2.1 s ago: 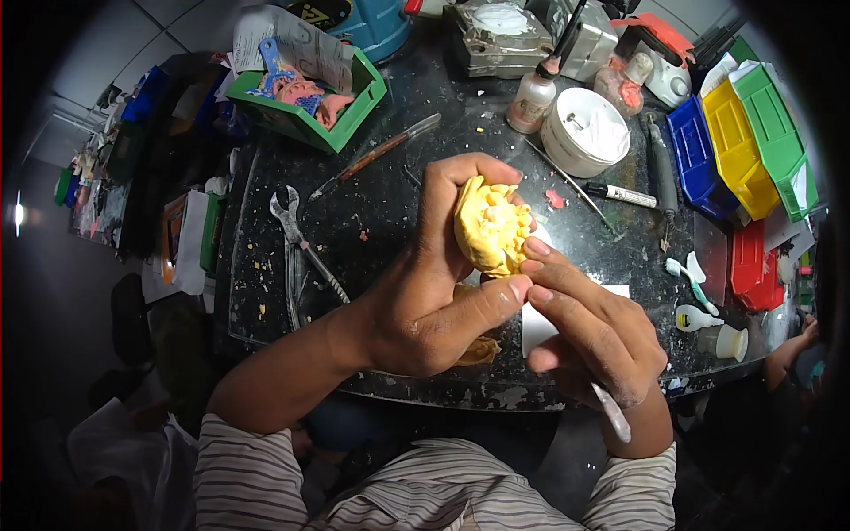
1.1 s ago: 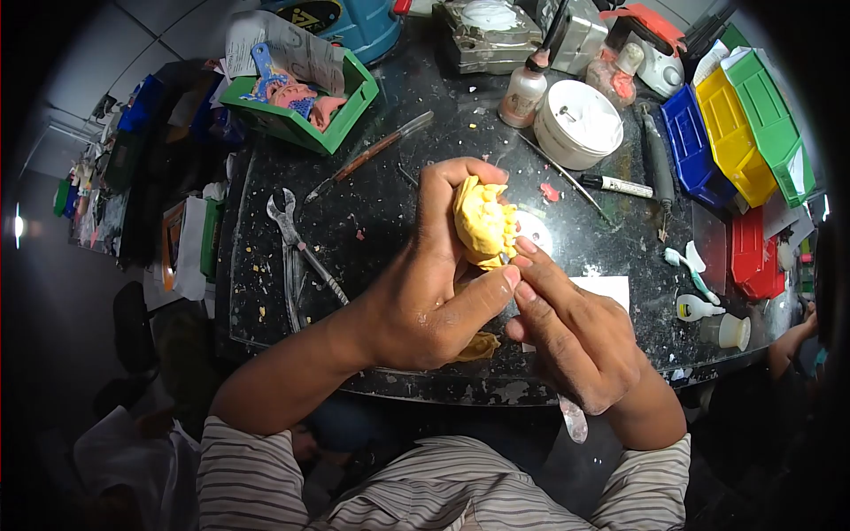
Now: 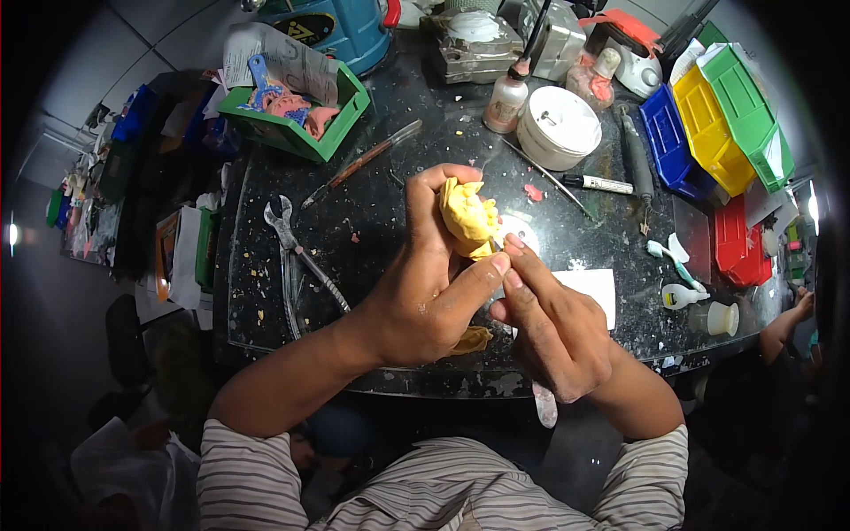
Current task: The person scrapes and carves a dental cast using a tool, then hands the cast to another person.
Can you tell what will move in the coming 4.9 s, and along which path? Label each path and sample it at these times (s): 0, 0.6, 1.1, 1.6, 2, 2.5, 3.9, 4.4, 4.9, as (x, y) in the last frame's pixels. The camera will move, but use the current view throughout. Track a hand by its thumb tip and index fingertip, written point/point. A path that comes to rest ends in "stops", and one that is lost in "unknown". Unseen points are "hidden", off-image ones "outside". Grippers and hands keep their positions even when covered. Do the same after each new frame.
yellow upper dental cast: (469, 218) (467, 217) (471, 217) (470, 218) (469, 218) (467, 260) (475, 289) (474, 283) (474, 273)
metal carving tool: (522, 332) (543, 327) (535, 332) (538, 333) (552, 320) (585, 354) (597, 304) (597, 304) (605, 308)
left hand: (493, 267)/(475, 175) (494, 270)/(473, 165) (496, 269)/(477, 173) (496, 268)/(470, 168) (505, 267)/(507, 213) (521, 329)/(474, 177) (520, 325)/(472, 247) (527, 318)/(459, 234) (528, 324)/(463, 218)
right hand: (498, 295)/(515, 267) (505, 305)/(516, 260) (500, 300)/(518, 264) (500, 300)/(522, 264) (505, 322)/(522, 269) (566, 407)/(557, 318) (551, 302)/(547, 276) (557, 291)/(552, 274) (559, 294)/(555, 277)

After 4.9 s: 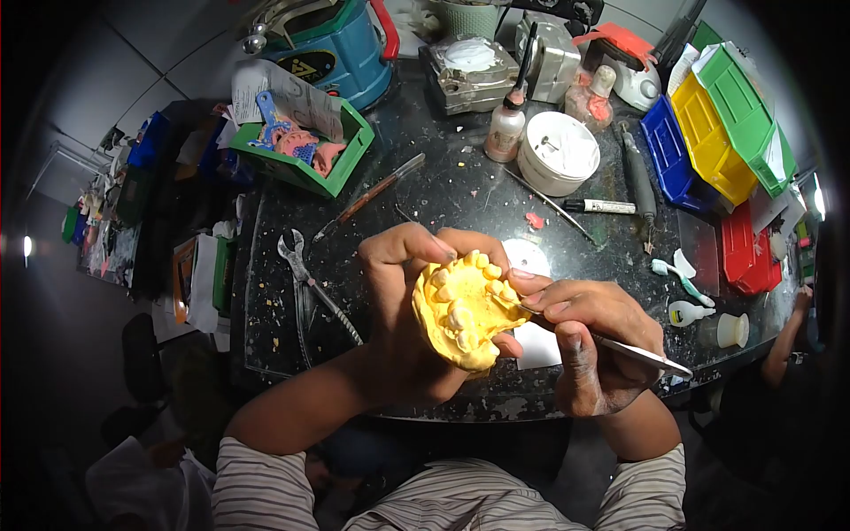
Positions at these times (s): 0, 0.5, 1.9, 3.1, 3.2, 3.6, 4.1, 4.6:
yellow upper dental cast: (467, 308) (464, 312) (466, 321) (470, 305) (467, 303) (478, 284) (477, 296) (485, 290)
metal carving tool: (595, 337) (599, 338) (567, 377) (593, 363) (600, 358) (623, 335) (616, 337) (613, 298)
left hand: (522, 354)/(454, 259) (518, 351)/(451, 261) (514, 361)/(462, 265) (521, 376)/(460, 249) (516, 372)/(467, 249) (489, 349)/(480, 225) (524, 364)/(469, 242) (516, 366)/(485, 232)
right hand: (551, 325)/(545, 310) (555, 327)/(551, 311) (525, 372)/(531, 347) (534, 368)/(546, 337) (535, 362)/(552, 325) (572, 343)/(577, 306) (559, 330)/(560, 310) (581, 292)/(563, 281)

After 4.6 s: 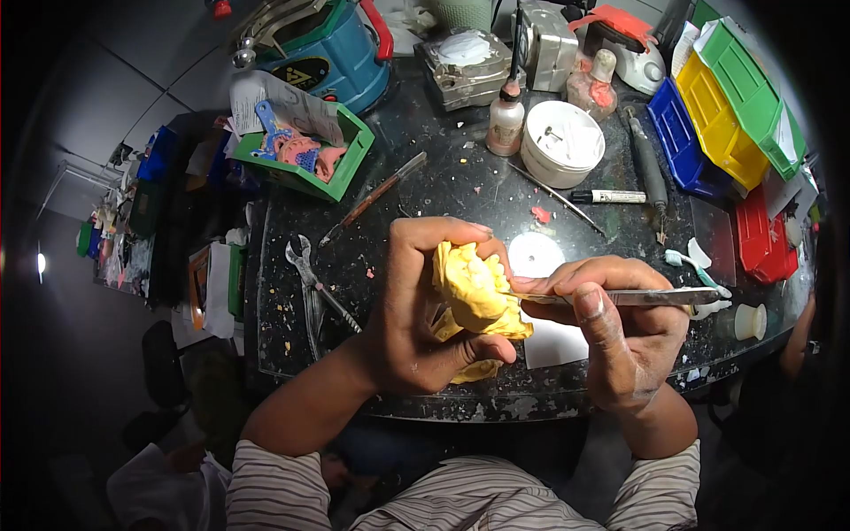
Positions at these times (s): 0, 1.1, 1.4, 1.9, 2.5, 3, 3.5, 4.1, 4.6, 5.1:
yellow upper dental cast: (479, 292) (479, 283) (480, 275) (498, 264) (499, 264) (494, 266) (492, 268) (492, 275) (485, 277) (479, 301)
metal carving tool: (615, 297) (612, 315) (616, 305) (616, 308) (613, 313) (607, 327) (607, 340) (616, 343) (612, 350) (618, 358)
left hand: (515, 369)/(476, 233) (524, 346)/(466, 233) (516, 346)/(481, 219) (499, 315)/(499, 201) (506, 313)/(497, 200) (487, 320)/(489, 203) (490, 324)/(502, 212) (488, 334)/(503, 216) (482, 362)/(498, 205) (480, 386)/(491, 216)
right hand: (580, 292)/(562, 281) (561, 302)/(557, 289) (555, 295)/(556, 281) (547, 304)/(539, 299) (536, 309)/(537, 293) (535, 318)/(535, 308) (528, 328)/(528, 318) (537, 332)/(537, 313) (532, 341)/(532, 320) (537, 357)/(543, 333)

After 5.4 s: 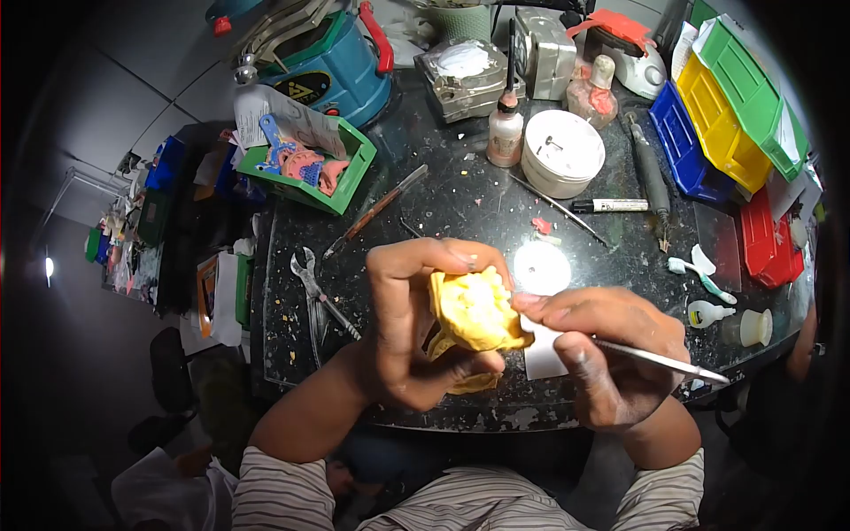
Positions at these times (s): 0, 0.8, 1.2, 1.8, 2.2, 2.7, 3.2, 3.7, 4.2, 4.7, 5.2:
yellow upper dental cast: (475, 311) (465, 326) (465, 328) (481, 311) (467, 338) stops
metal carving tool: (620, 348) (574, 395) (568, 402) (569, 399) (564, 388) (550, 385) (544, 400) (546, 398) (545, 389) stops
left hand: (503, 380)/(462, 246) (504, 386)/(442, 284) (501, 391)/(445, 283) (458, 318)/(519, 262) (354, 252)/(529, 304) (347, 245)/(526, 314) (367, 236)/(525, 314) (374, 232)/(528, 306) stops
right hand: (545, 348)/(549, 319) (512, 387)/(525, 355) (512, 386)/(529, 356) (509, 400)/(520, 369) (498, 425)/(520, 385) (497, 414)/(501, 382) (486, 409)/(497, 383) (489, 414)/(496, 383) (485, 401)/(492, 370) (490, 411)/(494, 380) (488, 398)/(492, 368)

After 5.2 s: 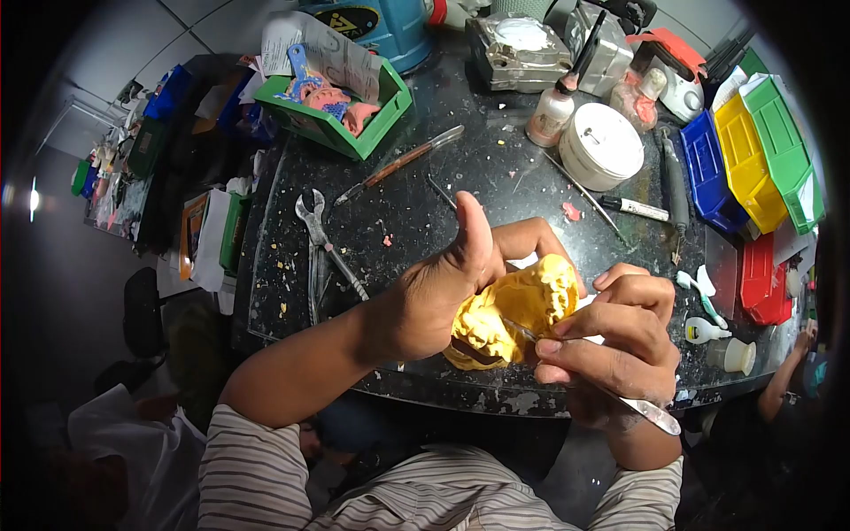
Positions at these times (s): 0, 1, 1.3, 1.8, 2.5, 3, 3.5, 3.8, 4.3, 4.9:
yellow upper dental cast: (517, 309) (525, 245) (530, 261) (524, 260) (526, 264) (535, 266) (536, 264) (541, 264) (534, 269) (534, 288)
metal carving tool: (592, 378) (634, 351) (619, 370) (620, 360) (626, 346) (618, 367) (611, 373) (612, 373) (608, 382) (602, 398)
left hand: (451, 180)/(570, 290) (515, 297)/(526, 164) (548, 352)/(556, 220) (551, 349)/(543, 212) (551, 348)/(556, 222) (539, 344)/(566, 237) (546, 351)/(550, 205) (553, 354)/(545, 193) (545, 357)/(543, 204) (549, 392)/(548, 214)
right hand: (525, 379)/(540, 347) (576, 318)/(588, 298) (560, 332)/(574, 308) (561, 323)/(572, 306) (559, 322)/(569, 303) (565, 332)/(561, 317) (561, 333)/(564, 316) (559, 335)/(567, 317) (561, 351)/(564, 322) (556, 368)/(565, 340)

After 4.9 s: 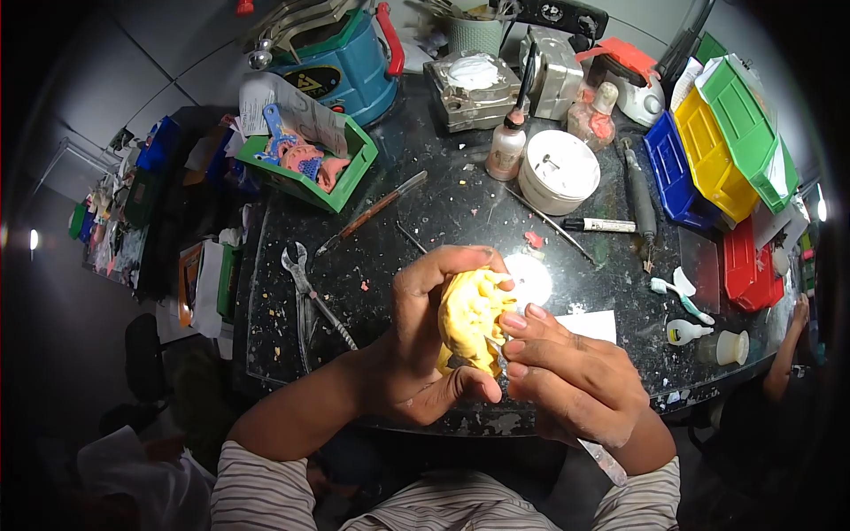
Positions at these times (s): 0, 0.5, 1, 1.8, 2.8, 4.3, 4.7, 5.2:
yellow upper dental cast: (475, 320) (475, 300) (475, 317) (426, 252) (173, 453) (192, 436) (167, 414) (167, 414)
metal carving tool: (558, 412) (631, 372) (631, 364) (580, 303) hidden hidden hidden hidden
yellow horseshoe-shaped lower dental cast: (462, 388) (462, 388) (462, 388) (462, 388) (391, 405) hidden hidden hidden
left hand: (505, 410)/(479, 254) (439, 352)/(484, 218) (421, 368)/(472, 205) (416, 291)/(466, 210) (156, 480)/(154, 440) (157, 447)/(173, 421) (177, 436)/(189, 408) (214, 497)/(210, 456)
right hand: (513, 388)/(514, 362) (568, 337)/(591, 313) (565, 344)/(586, 318) (552, 294)/(567, 307) (410, 440)/(440, 428) outside/(502, 519) outside/(502, 530) outside/(508, 529)

